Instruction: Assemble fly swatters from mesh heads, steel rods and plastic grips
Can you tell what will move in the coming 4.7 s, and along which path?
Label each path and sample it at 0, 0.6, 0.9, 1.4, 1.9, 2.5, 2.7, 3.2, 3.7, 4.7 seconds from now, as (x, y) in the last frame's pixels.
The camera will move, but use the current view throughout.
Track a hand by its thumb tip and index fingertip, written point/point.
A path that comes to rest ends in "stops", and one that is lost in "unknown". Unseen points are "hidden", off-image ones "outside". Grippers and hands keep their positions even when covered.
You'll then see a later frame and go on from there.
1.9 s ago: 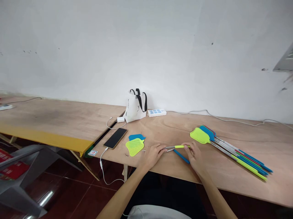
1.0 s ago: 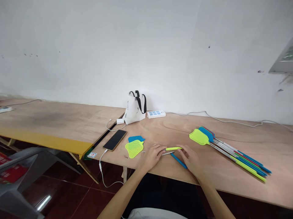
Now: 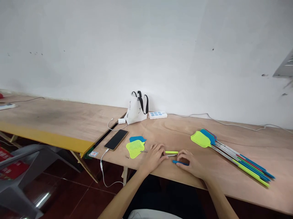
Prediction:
lime green plastic grip: (172, 152) (172, 152) (172, 152) (172, 152) (172, 152) (170, 147) (174, 149) (174, 150) (176, 146) (176, 146)
blue plastic grip: (180, 162) (186, 155) (184, 154) (178, 157) (179, 155) (176, 157) (176, 155) (177, 154) stops
telescopic steel rod: (154, 151) (154, 151) (154, 151) (154, 151) (154, 151) (156, 148) (162, 149) (161, 148) (162, 144) (162, 144)
telescopic steel rod: (168, 156) (170, 154) (170, 154) (166, 157) (165, 154) (159, 156) (161, 156) (162, 151) stops
left hand: (168, 158)/(165, 156) (166, 154)/(165, 154) (166, 154)/(165, 154) (168, 157)/(166, 157) (166, 156)/(165, 155) (152, 149)/(157, 148) (158, 149)/(164, 149) (159, 151)/(163, 148) (158, 149)/(160, 146) (158, 148)/(160, 146)
right hand: (176, 162)/(178, 163) (182, 154)/(181, 155) (181, 155)/(179, 155) (175, 157)/(172, 158) (176, 156)/(175, 156) (174, 157)/(170, 156) (176, 156)/(174, 155) (177, 155)/(174, 153) (180, 156)/(177, 148) (181, 156)/(178, 150)

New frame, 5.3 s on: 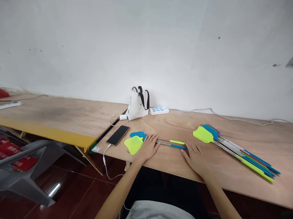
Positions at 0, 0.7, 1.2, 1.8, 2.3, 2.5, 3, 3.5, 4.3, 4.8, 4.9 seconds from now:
lime green mesh swatter head: (134, 144) (134, 144) (134, 144) (134, 144) (134, 144) (136, 144) (137, 138) (148, 132) (156, 139) (150, 134) (151, 135)
lime green plastic grip: (177, 142) (177, 142) (179, 144) (180, 146) (183, 148) (184, 147) (183, 147) (187, 144) (194, 143) hidden hidden
telescopic steel rod: (163, 140) (163, 140) (163, 141) (165, 143) (167, 143) (168, 142) (168, 141) (173, 137) (186, 129) (174, 140) (174, 140)
left hand: (159, 143)/(160, 137) (159, 143)/(159, 137) (154, 144)/(158, 143) (151, 146)/(162, 137) (146, 136)/(148, 131) (136, 146)/(131, 137) (139, 137)/(137, 134) (148, 127)/(148, 127) (157, 133)/(157, 134) (150, 128)/(150, 129) (151, 129)/(151, 130)
right hand: (182, 151)/(183, 142) (183, 150)/(184, 142) (183, 150)/(184, 144) (182, 150)/(179, 145) (183, 149)/(181, 148) (184, 149)/(181, 147) (186, 150)/(180, 146) (188, 146)/(185, 145) (193, 144)/(189, 143) (185, 147)/(182, 144) (184, 148)/(181, 145)

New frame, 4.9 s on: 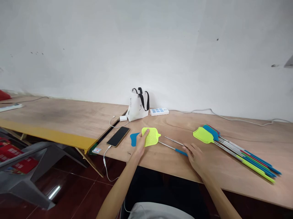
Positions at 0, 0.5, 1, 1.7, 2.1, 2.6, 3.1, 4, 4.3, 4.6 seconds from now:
lime green mesh swatter head: (151, 136) (152, 137) (151, 138) (157, 142) (160, 144) (162, 146) (159, 142) (146, 137) (150, 134) (151, 136)
lime green plastic grip: hidden hidden hidden (201, 155) (204, 160) (205, 162) (204, 163) (180, 145) (182, 144) (186, 148)
telescopic steel rod: (174, 141) (173, 142) (173, 143) (175, 147) (176, 151) (178, 152) (175, 150) (168, 142) (170, 140) (170, 142)
left hand: (151, 130)/(151, 131) (152, 131)/(153, 133) (153, 132)/(153, 133) (160, 136)/(159, 138) (163, 139)/(161, 140) (166, 142)/(165, 141) (162, 138)/(160, 140) (145, 130)/(144, 129) (153, 135)/(151, 129) (146, 135)/(146, 130)
right hand: (185, 148)/(182, 146) (184, 149)/(181, 146) (185, 150)/(181, 146) (181, 151)/(179, 149) (176, 153)/(172, 150) (181, 153)/(174, 150) (176, 153)/(173, 151) (185, 148)/(183, 145) (192, 148)/(185, 142) (181, 150)/(179, 145)

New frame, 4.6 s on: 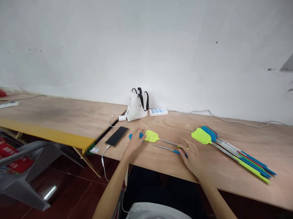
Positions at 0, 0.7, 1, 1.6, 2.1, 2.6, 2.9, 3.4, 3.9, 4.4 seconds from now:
blue mesh swatter head: (136, 136) (131, 134) (141, 131) (151, 134) (153, 136) (153, 136) (153, 136) (150, 137) (149, 139) (149, 139)
blue plastic grip: (180, 153) (174, 159) (174, 159) (186, 152) (184, 152) hidden hidden hidden hidden (193, 160)
telescopic steel rod: (163, 147) (159, 153) (158, 158) (174, 140) (171, 142) (170, 142) (170, 143) (167, 145) (166, 148) (166, 148)
left hand: (145, 135)/(145, 130) (131, 134)/(129, 128) (143, 131)/(141, 129) (148, 128)/(149, 132) (150, 130)/(150, 135) (150, 130)/(150, 135) (152, 131)/(152, 135) (150, 131)/(147, 137) (151, 136)/(145, 141) (150, 133)/(149, 136)
right hand: (180, 151)/(177, 145) (172, 157)/(168, 157) (170, 159)/(170, 161) (182, 149)/(179, 147) (180, 150)/(176, 147) (179, 151)/(176, 146) (179, 151)/(176, 146) (177, 152)/(175, 148) (177, 154)/(173, 152) (176, 154)/(173, 151)

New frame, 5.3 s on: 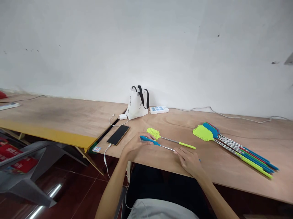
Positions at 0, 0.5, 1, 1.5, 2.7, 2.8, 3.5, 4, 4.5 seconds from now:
blue plastic grip: (194, 158) (194, 157) (190, 153) (186, 149) (188, 146) stops
left hand: (154, 144)/(154, 143) (155, 138)/(154, 138) (152, 133)/(148, 129) (151, 138)/(150, 134) stops
right hand: (178, 153)/(173, 151) (179, 153)/(174, 150) (178, 149)/(176, 145) (182, 149)/(182, 148) (191, 148)/(192, 140) stops

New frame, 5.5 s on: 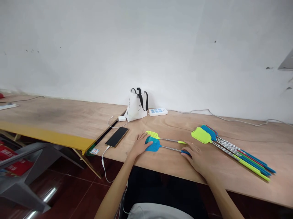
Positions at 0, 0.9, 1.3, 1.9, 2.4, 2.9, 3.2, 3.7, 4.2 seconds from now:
blue mesh swatter head: (153, 144) (155, 127) (151, 125) (131, 121) (122, 124) (115, 122) (118, 123) (118, 122) (107, 121)
blue plastic grip: (186, 153) (186, 153) (176, 159) (183, 156) (198, 153) (217, 155) (215, 155) (217, 156) (210, 154)
telescopic steel rod: (171, 148) (173, 144) (168, 148) (160, 142) (164, 139) (168, 140) (169, 140) (169, 140) (163, 139)
left hand: (152, 141)/(151, 136) (168, 141)/(172, 140) (162, 137)/(166, 141) (147, 130)/(153, 135) (138, 127)/(144, 131) (131, 124)/(135, 128) (134, 125)/(139, 128) (143, 128)/(149, 131) (135, 128)/(144, 131)
right hand: (182, 153)/(181, 152) (180, 150)/(177, 151) (171, 154)/(176, 165) (176, 151)/(176, 158) (191, 150)/(190, 156) (208, 153)/(209, 159) (208, 154)/(207, 158) (207, 154)/(206, 155) (202, 151)/(200, 152)

